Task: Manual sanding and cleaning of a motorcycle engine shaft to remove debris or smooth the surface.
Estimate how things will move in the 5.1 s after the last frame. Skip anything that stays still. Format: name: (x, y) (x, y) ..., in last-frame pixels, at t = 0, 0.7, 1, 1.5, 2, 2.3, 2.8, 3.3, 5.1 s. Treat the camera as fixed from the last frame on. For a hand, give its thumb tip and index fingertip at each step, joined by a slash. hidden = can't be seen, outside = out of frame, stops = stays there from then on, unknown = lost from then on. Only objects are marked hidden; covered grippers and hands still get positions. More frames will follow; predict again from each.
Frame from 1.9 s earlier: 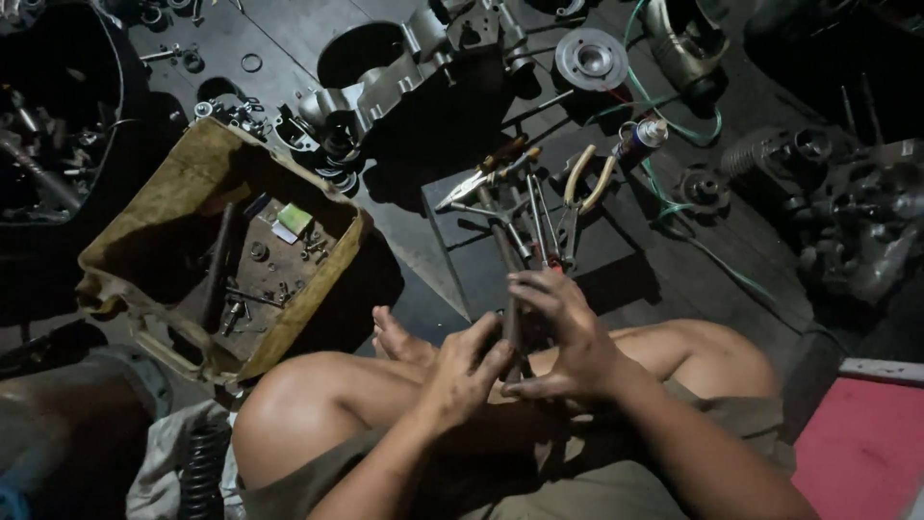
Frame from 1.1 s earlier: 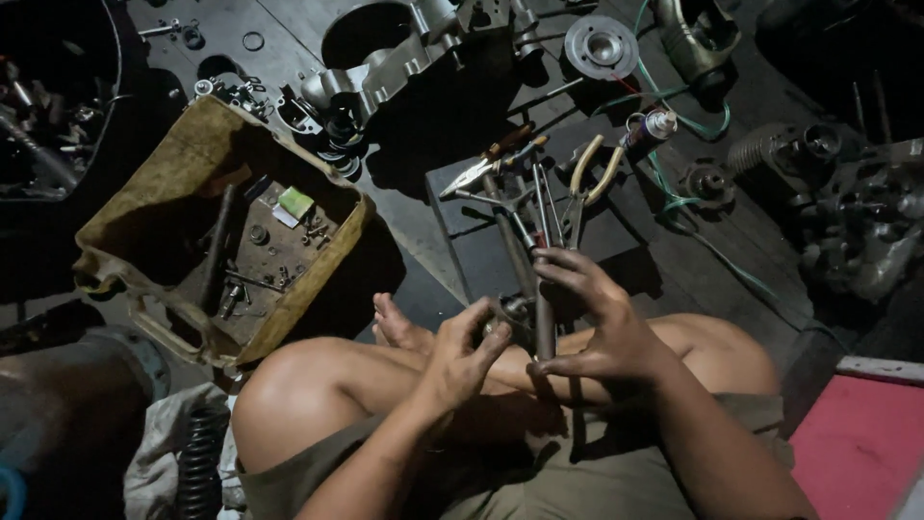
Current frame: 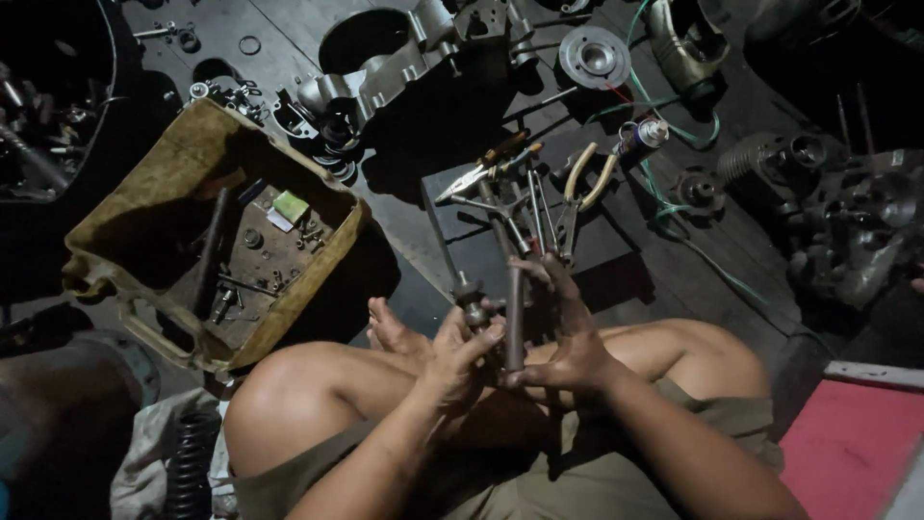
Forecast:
metal engine shaft with toothed sector gear: (474, 308) (449, 294) (464, 304) (458, 298) (463, 301) (460, 300) (460, 297) (458, 293) (406, 268)
dark rolled sandpaper: (515, 319) (512, 319) (509, 333) (507, 333) (504, 332) (514, 323) (511, 322) (497, 319) (453, 269)
left hand: (500, 326)/(488, 304) (484, 318)/(467, 296) (503, 330)/(475, 306) (509, 326)/(479, 303) (493, 332)/(484, 300) (499, 325)/(493, 302) (499, 332)/(482, 298) (505, 325)/(476, 304) (445, 279)/(428, 268)
right hand: (499, 389)/(544, 256) (514, 365)/(526, 271) (503, 373)/(501, 287) (495, 378)/(496, 288) (494, 379)/(527, 299) (491, 373)/(534, 294) (492, 365)/(519, 302) (490, 370)/(499, 297) outside

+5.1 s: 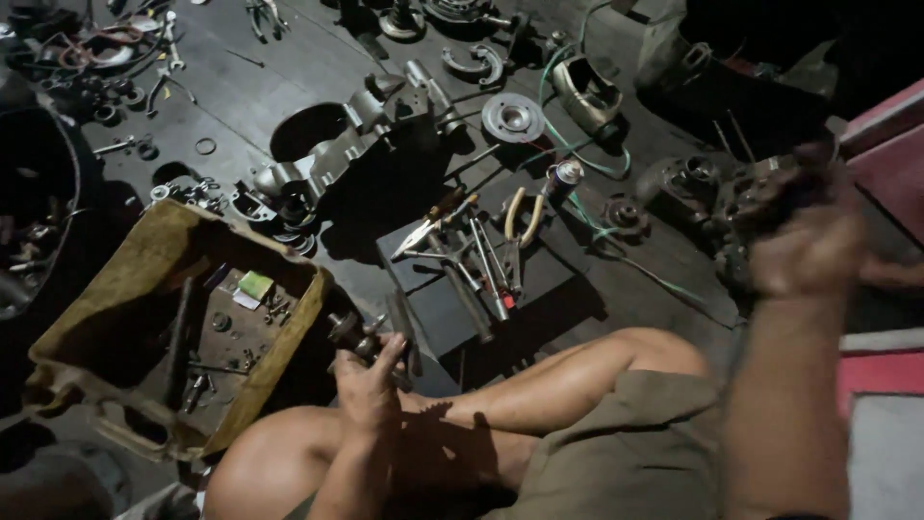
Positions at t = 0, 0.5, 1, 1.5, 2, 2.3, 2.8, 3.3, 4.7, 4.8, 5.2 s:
metal engine shaft with toothed sector gear: (357, 338) (358, 337) (368, 334) (379, 339) (395, 345) (394, 344) (420, 366) outside outside outside (529, 454)
dark rolled sandpaper: (403, 332) (404, 331) (415, 330) (428, 337) (441, 345) (442, 346) (466, 387) outside outside outside (597, 496)
left hand: (396, 343)/(379, 334) (395, 342)/(376, 333) (407, 340)/(392, 333) (432, 344)/(406, 339) (430, 353)/(417, 342) (433, 355)/(415, 343) (457, 383)/(442, 364) outside/(454, 519) outside outside (533, 482)/(537, 466)

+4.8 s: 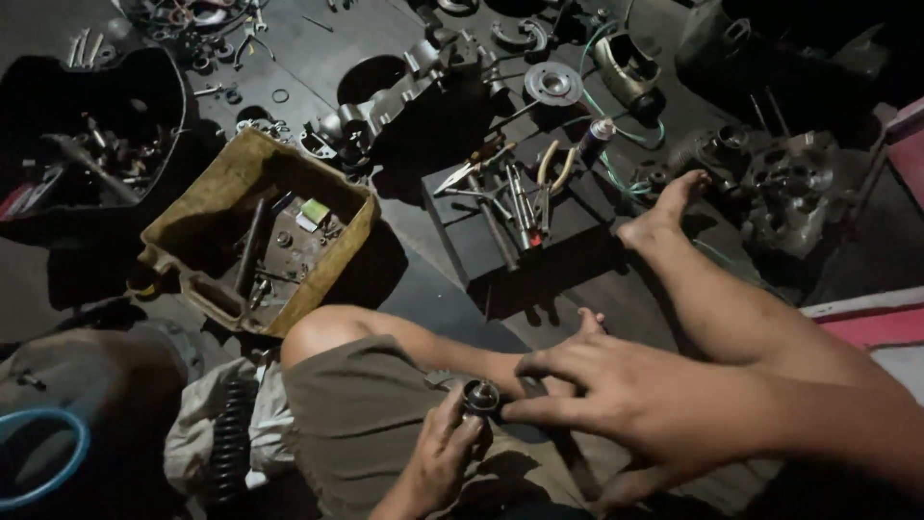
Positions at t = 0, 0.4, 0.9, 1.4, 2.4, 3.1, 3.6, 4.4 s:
metal engine shaft with toothed sector gear: (479, 399) (547, 318) (542, 293) (542, 298) (480, 283) (477, 287) (488, 286) (491, 286)
dark rolled sandpaper: (563, 433) (599, 340) (577, 305) (565, 303) (501, 276) (499, 280) (512, 285) (515, 281)
dark metal hand tool: hidden hidden hidden hidden (546, 209) (540, 196) (594, 219) (556, 210)
left hand: (478, 418)/(494, 408) (549, 334)/(553, 330) (543, 306)/(543, 295) (555, 309)/(543, 311) (506, 292)/(494, 286) (502, 295)/(492, 290) (514, 299)/(502, 293) (520, 299)/(507, 290)
right hand: (608, 499)/(511, 412) (593, 402)/(587, 309) (566, 335)/(573, 281) (547, 339)/(563, 274) (539, 228)/(551, 220) (538, 210)/(550, 213) (604, 221)/(584, 209) (540, 225)/(547, 214)

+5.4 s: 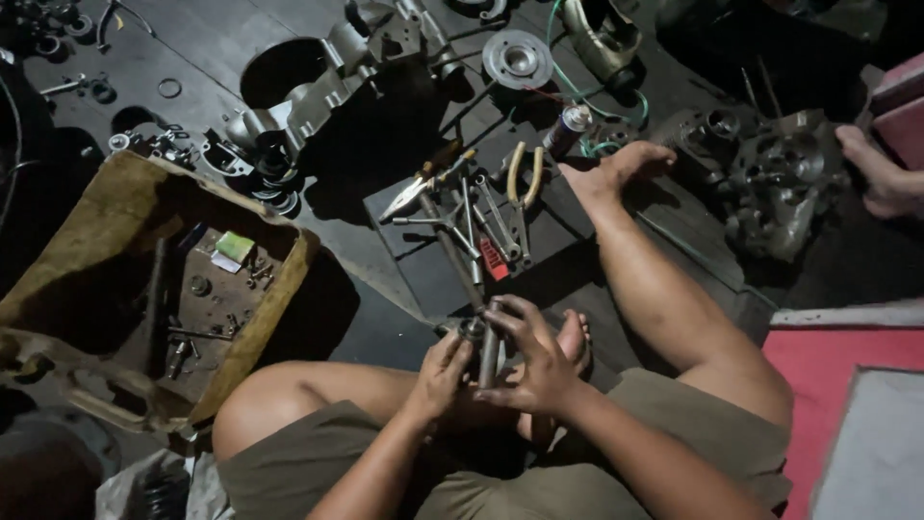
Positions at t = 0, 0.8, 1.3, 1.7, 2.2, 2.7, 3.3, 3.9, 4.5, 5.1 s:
metal engine shaft with toothed sector gear: (469, 332) (480, 413) outside outside outside outside (555, 510) (482, 388) (483, 381) (479, 374)
dark rolled sandpaper: (489, 354) (509, 429) outside outside outside outside (611, 490) (503, 410) (503, 392) (499, 385)
left hand: (465, 349)/(476, 337) (484, 425)/(487, 438) outside outside outside outside outside/(579, 486) (480, 399)/(487, 407) (483, 393)/(486, 402) (483, 384)/(484, 395)
right hand: (474, 396)/(488, 314) (490, 480)/(493, 377) outside/(471, 505) outside outside outside/(480, 411) (419, 320)/(458, 242) (488, 467)/(491, 381) (482, 445)/(492, 348) (482, 437)/(491, 351)

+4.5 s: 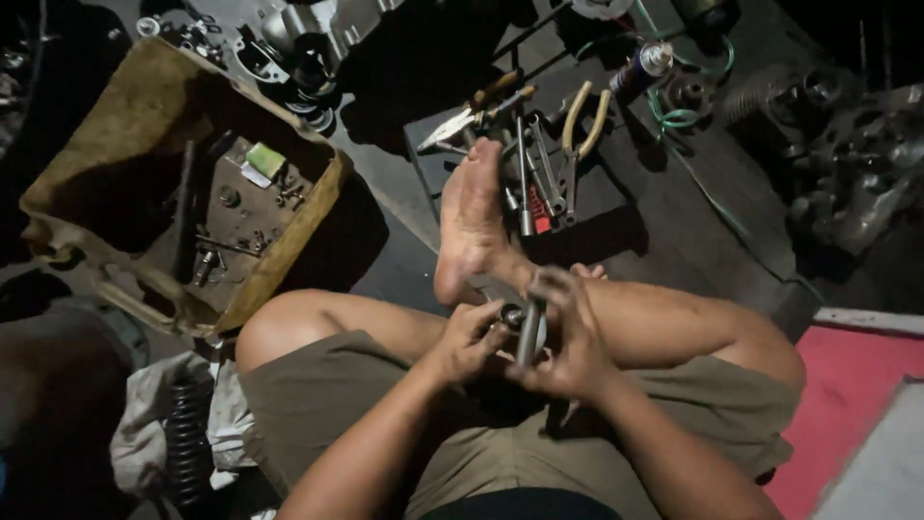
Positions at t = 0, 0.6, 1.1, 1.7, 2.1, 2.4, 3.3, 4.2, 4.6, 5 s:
metal engine shaft with toothed sector gear: (511, 316) (507, 309) (512, 308) (508, 313) (513, 314) (512, 314) (516, 319) (488, 329) (486, 337) (495, 342)
dark rolled sandpaper: (530, 331) (526, 324) (528, 319) (532, 316) (540, 326) (536, 327) (544, 318) (506, 330) (506, 328) (510, 320)
left hand: (510, 327)/(509, 338) (510, 319)/(509, 331) (514, 331)/(505, 327) (518, 358)/(503, 336) (523, 355)/(498, 332) (522, 353)/(498, 329) (521, 344)/(524, 307) (494, 321)/(501, 316) (493, 324)/(504, 323) (488, 321)/(507, 325)
right hand: (499, 378)/(526, 285) (498, 371)/(523, 288) (498, 362)/(528, 277) (514, 372)/(521, 290) (519, 377)/(530, 287) (518, 375)/(531, 290) (525, 368)/(537, 285) (492, 367)/(509, 282) (489, 361)/(509, 285) (494, 360)/(508, 283)

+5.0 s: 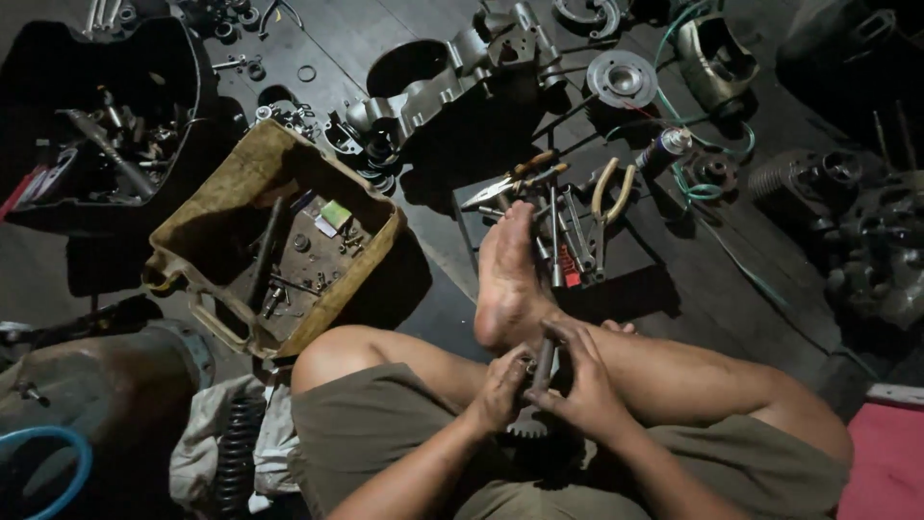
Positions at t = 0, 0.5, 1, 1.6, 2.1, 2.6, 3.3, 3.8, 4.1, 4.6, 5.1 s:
metal engine shaft with toothed sector gear: (528, 387) (526, 367) stops
dark rolled sandpaper: (543, 365) (542, 372) (547, 370) (547, 364) (545, 370) (541, 384) (546, 374) (539, 388) (542, 392) (548, 359) (547, 370)
left hand: (522, 365)/(541, 371) (531, 372)/(541, 362) (532, 376)/(542, 359) (526, 367)/(543, 357) (530, 383)/(533, 363) (526, 372)/(536, 353) (529, 376)/(546, 368) (528, 377)/(544, 365) (528, 388)/(537, 374) (532, 375)/(546, 369) (540, 367)/(540, 383)
right hand: (527, 404)/(542, 331) (524, 405)/(544, 328) (529, 402)/(547, 326) (531, 403)/(547, 326) (525, 408)/(543, 327) (524, 423)/(538, 339) (529, 413)/(544, 332) (519, 428)/(539, 340) (523, 421)/(537, 342) (529, 399)/(545, 325) (526, 409)/(546, 332)

